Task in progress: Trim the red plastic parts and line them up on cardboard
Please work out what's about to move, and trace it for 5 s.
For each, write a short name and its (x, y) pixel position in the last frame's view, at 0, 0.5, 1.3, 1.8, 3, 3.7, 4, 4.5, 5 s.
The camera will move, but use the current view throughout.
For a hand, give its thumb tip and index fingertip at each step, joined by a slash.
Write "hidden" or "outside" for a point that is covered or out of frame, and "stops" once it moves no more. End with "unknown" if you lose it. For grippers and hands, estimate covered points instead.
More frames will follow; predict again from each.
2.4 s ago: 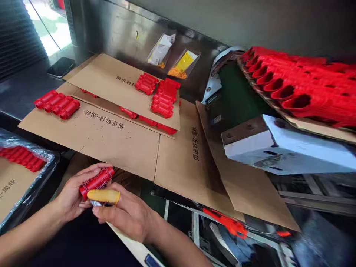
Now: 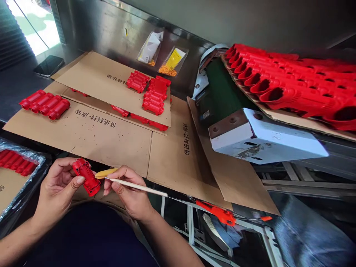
white utility knife: (133, 185) (133, 220) (153, 209) (124, 213) (125, 217) (128, 220) (128, 216) (132, 173) (135, 214)
red plastic tube part: (87, 177) (83, 174) (85, 174) (88, 178) (89, 179) (89, 180) (90, 179) (89, 190) (81, 174)
left hand: (85, 174)/(80, 164) (81, 170)/(75, 164) (79, 166)/(78, 163) (89, 181)/(84, 174) (89, 182)/(85, 174) (90, 181)/(85, 175) (89, 181)/(85, 175) (87, 172)/(99, 168) (87, 176)/(85, 165)
right hand: (110, 186)/(109, 180) (108, 197)/(102, 188) (126, 197)/(124, 188) (100, 191)/(95, 182) (103, 193)/(97, 186) (104, 193)/(99, 186) (103, 193)/(98, 186) (107, 172)/(110, 177) (110, 193)/(105, 183)

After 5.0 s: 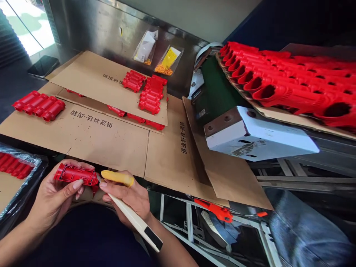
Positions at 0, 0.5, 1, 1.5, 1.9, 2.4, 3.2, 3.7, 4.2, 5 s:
white utility knife: (131, 215) (131, 215) (130, 217) (128, 220) (130, 221) (121, 229) (134, 219) (131, 217) (157, 215) (159, 169)
red plastic tube part: (77, 176) (76, 179) (81, 172) (77, 183) (78, 184) (77, 182) (82, 173) (83, 175) (85, 180) (64, 108)
left hand: (83, 178)/(80, 167) (84, 182)/(79, 171) (86, 174)/(84, 172) (89, 186)/(78, 175) (89, 184)/(78, 175) (89, 184)/(79, 173) (85, 175)/(84, 162) (82, 173)/(89, 157) (83, 177)/(93, 156) (71, 115)/(66, 112)

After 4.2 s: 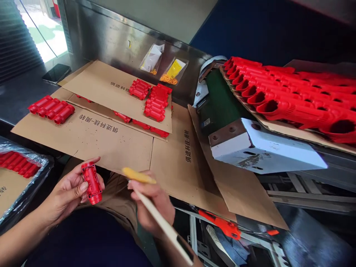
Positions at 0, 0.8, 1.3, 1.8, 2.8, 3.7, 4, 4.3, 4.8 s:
white utility knife: (161, 221) (163, 176) (165, 177) (150, 184) (130, 226) (136, 230) (132, 235) (129, 236) (129, 235)
red plastic tube part: (92, 182) (74, 112) (71, 117) stops
red plastic tube part: (138, 94) (138, 94) (139, 93) (107, 176) (95, 178) (92, 176) (94, 185) stops
left hand: (89, 180)/(99, 159) (80, 119)/(74, 115) (143, 93)/(142, 91) (105, 181)/(108, 177) (95, 167)/(91, 166) (91, 169)/(92, 160) (100, 172)/(107, 167) (99, 172)/(106, 168) (99, 173)/(108, 170)
right hand: (129, 191)/(123, 187) (145, 160)/(142, 156) (150, 160)/(142, 161) (124, 179)/(122, 179) (104, 195)/(100, 192) (105, 209)/(99, 201) (97, 221)/(90, 213) (95, 220)/(86, 214) (97, 219)/(90, 214)

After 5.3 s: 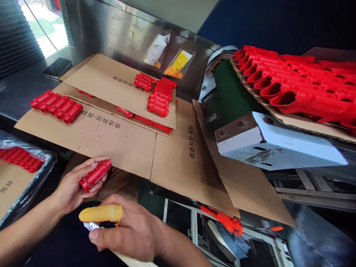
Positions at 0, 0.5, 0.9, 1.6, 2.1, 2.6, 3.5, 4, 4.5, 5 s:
white utility knife: (123, 256) (139, 219) (140, 221) (144, 219) (149, 197) (151, 184) (139, 207) (135, 212) (140, 171) (140, 178)
red plastic tube part: (96, 174) (92, 171) (92, 171) (92, 172) (95, 173) (98, 173) (98, 174) (98, 173) (96, 185) (95, 183)
left hand: (100, 163)/(107, 160) (89, 169)/(82, 163) (91, 171)/(84, 164) (90, 170)/(83, 163) (94, 168)/(89, 161) (95, 172)/(91, 165) (98, 174)/(94, 168) (101, 174)/(96, 171) (93, 170)/(106, 165) (103, 194)/(108, 168)
right hand: (95, 230)/(85, 215) (113, 193)/(109, 184) (114, 194)/(111, 185) (116, 195)/(115, 186) (119, 186)/(118, 182) (126, 180)/(122, 176) (112, 186)/(108, 177) (111, 185)/(107, 177) (114, 168)/(114, 174) (110, 179)/(112, 180)

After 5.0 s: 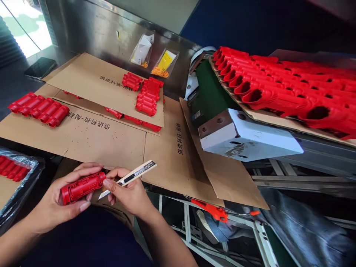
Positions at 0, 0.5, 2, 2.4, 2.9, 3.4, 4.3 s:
white utility knife: (129, 178) (130, 216) (128, 218) (126, 220) (127, 222) (132, 208) (148, 167)
red plastic tube part: (83, 188) (75, 178) (76, 184) (75, 185) (74, 186) (79, 178) (68, 129)
left hand: (91, 198)/(96, 170) (84, 179)/(83, 170) (89, 185)/(83, 176) (88, 185)/(82, 177) (88, 184)/(82, 176) (88, 181)/(86, 170) (80, 141)/(73, 127)
right hand: (99, 182)/(102, 183) (102, 197)/(98, 186) (104, 192)/(99, 183) (102, 192)/(96, 184) (102, 193)/(97, 187) (113, 177)/(107, 172) (131, 154)/(130, 150)

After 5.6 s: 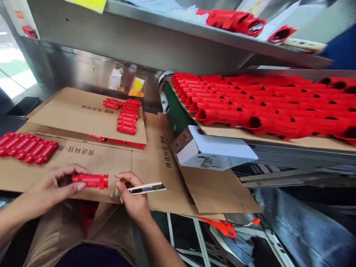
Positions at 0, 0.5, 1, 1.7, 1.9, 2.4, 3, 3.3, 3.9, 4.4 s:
white utility knife: (140, 190) (121, 237) (107, 255) (100, 259) (102, 258) outside (95, 257) (94, 255) (97, 253) (114, 218)
red plastic tube part: (91, 181) (59, 232) (45, 222) (44, 215) (43, 218) (44, 221) (50, 221) (52, 219) (53, 218) (58, 223)
left hand: (88, 178)/(91, 175) (54, 224)/(56, 219) (63, 204)/(62, 184) (55, 207)/(61, 192) (54, 209)/(61, 193) (57, 207)/(64, 194) (66, 219)/(61, 216) (68, 219)/(63, 216) (68, 217)/(64, 214) (65, 220)/(61, 210)
right hand: (115, 183)/(113, 180) (88, 224)/(91, 234) (65, 246)/(73, 242) (70, 248)/(59, 239) (69, 249)/(63, 237) (67, 254)/(56, 244) (71, 232)/(65, 222) (72, 228)/(65, 221) (75, 229)/(68, 223) (89, 216)/(89, 207)

